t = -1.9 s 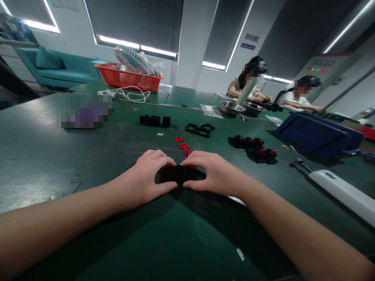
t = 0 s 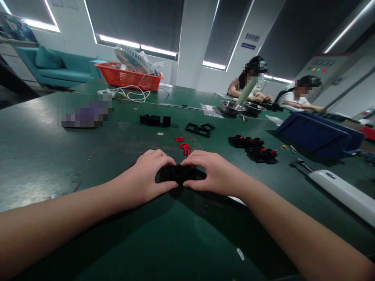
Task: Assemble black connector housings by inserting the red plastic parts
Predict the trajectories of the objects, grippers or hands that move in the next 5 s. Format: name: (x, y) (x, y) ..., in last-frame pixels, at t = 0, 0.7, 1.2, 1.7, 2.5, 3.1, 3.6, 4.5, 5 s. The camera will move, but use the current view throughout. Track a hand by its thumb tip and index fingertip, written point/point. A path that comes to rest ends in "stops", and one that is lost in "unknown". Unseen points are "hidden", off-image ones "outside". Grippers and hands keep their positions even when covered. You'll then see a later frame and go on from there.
right hand: (187, 183)/(179, 170) (187, 183)/(179, 170) (186, 184)/(179, 172) (186, 184)/(179, 172) (184, 185)/(179, 173) (184, 185)/(180, 173) (182, 184)/(179, 171) (194, 159)/(184, 158) (196, 159)/(184, 157)

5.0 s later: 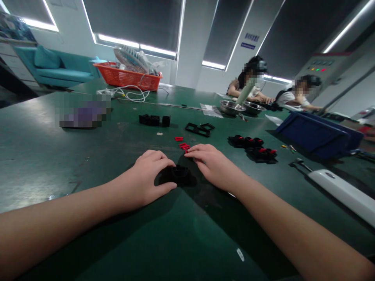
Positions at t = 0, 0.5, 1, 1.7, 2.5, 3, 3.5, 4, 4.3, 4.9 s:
small red plastic clip: (186, 151) (189, 160) (189, 163) (187, 164) (186, 165) (183, 167) stops
right hand: (196, 159)/(183, 158) (195, 161)/(185, 161) (193, 162)/(186, 162) (191, 167)/(186, 165) (189, 162)/(185, 165) (186, 168)/(181, 164) (184, 168)/(176, 165) (185, 167)/(174, 163) (185, 168)/(172, 164) (184, 168)/(176, 165)

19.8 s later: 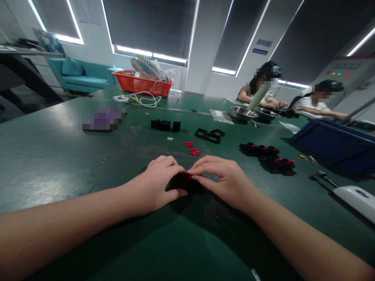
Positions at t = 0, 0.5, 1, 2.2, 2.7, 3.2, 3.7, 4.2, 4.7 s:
black connector housing: (182, 181) (182, 182) (182, 181) (184, 182) (185, 181) (203, 169) (255, 162) (258, 162) (260, 162)
small red plastic clip: (190, 176) (190, 177) hidden (190, 176) (190, 175) (207, 164) hidden hidden hidden
left hand: (183, 191)/(185, 179) (183, 191)/(185, 179) (183, 191)/(185, 179) (181, 191)/(185, 179) (182, 190)/(185, 178) (187, 194)/(187, 171) stops
right hand: (195, 175)/(187, 178) (195, 176)/(190, 180) (196, 179)/(190, 181) (197, 183)/(196, 185) (195, 184)/(192, 180) (209, 173)/(205, 166) (253, 159)/(261, 168) (257, 159)/(265, 166) (252, 146)/(259, 152)

